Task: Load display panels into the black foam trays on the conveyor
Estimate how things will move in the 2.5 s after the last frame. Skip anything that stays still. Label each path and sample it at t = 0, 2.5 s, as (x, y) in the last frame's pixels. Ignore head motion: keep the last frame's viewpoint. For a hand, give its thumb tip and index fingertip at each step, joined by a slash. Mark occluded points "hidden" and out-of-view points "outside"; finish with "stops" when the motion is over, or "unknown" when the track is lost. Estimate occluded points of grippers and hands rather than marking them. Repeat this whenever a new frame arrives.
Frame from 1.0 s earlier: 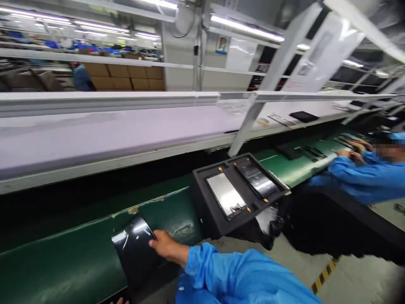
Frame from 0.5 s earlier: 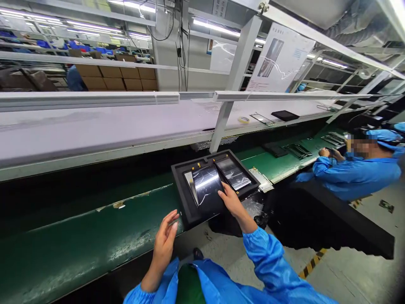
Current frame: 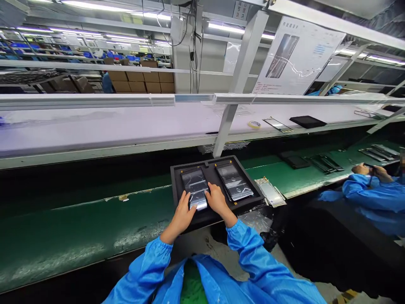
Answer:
right hand: (206, 191)/(207, 183) (218, 269)/(219, 224)

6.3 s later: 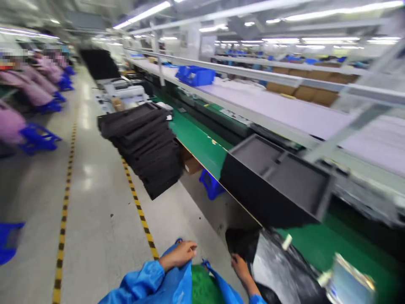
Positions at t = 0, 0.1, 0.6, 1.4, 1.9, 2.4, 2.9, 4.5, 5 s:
clear touchscreen glass panel: (349, 283) (349, 283) (349, 283) outside outside (279, 277) outside hidden hidden
left hand: (196, 254)/(199, 249) (197, 262)/(200, 256) outside outside (314, 288)/(320, 301) (261, 261)/(272, 283) outside/(267, 297) unknown
right hand: (230, 260)/(227, 257) (233, 277)/(230, 269) outside outside/(331, 294) outside unknown

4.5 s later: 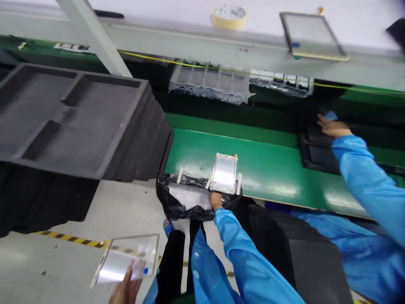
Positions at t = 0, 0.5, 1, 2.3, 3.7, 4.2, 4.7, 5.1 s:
clear touchscreen glass panel: hidden hidden (185, 235) (297, 46) (313, 36) stops
clear touchscreen glass panel: (225, 173) (225, 173) (225, 173) (225, 173) (225, 173) (222, 174) (227, 173) (191, 225)

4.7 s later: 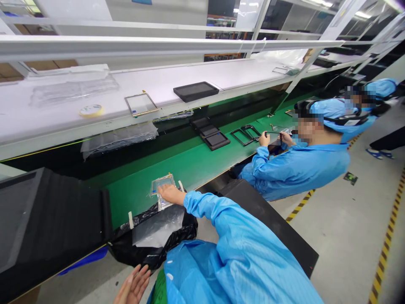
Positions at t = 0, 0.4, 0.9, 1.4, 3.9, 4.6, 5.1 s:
clear touchscreen glass panel: (163, 185) (144, 241) (127, 255) outside hidden (148, 99) (139, 98)
left hand: (131, 273)/(139, 266) (134, 240)/(144, 232) (116, 259)/(134, 240) outside/(124, 286) unknown
right hand: (163, 193)/(160, 189) (149, 271)/(142, 261) (142, 282)/(144, 283) (190, 189)/(193, 184) (164, 208)/(162, 217) (156, 96)/(156, 92) (153, 108)/(152, 103)

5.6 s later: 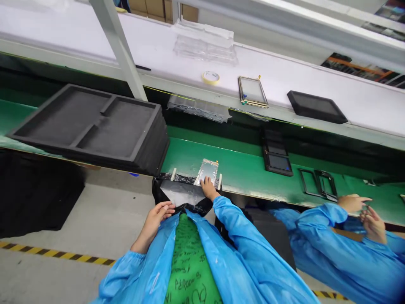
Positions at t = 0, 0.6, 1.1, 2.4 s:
clear touchscreen glass panel: (208, 173) (209, 173) (209, 170) (190, 202)
left hand: (170, 205)/(171, 204) (165, 208)/(166, 206) (191, 184)/(193, 185) (182, 207)/(184, 197)
right hand: (206, 187)/(201, 180) (206, 184)/(202, 177) (208, 175)/(206, 171) unknown

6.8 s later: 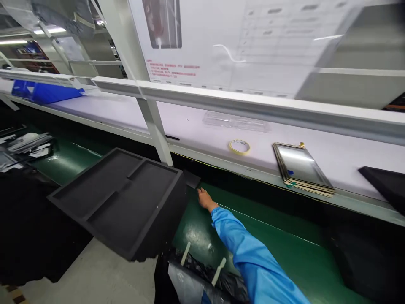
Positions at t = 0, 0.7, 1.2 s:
glossy black display panel: (192, 180) (204, 213) (221, 259)
right hand: (200, 198)/(198, 189) (201, 179)/(200, 178) (228, 271)/(230, 269)

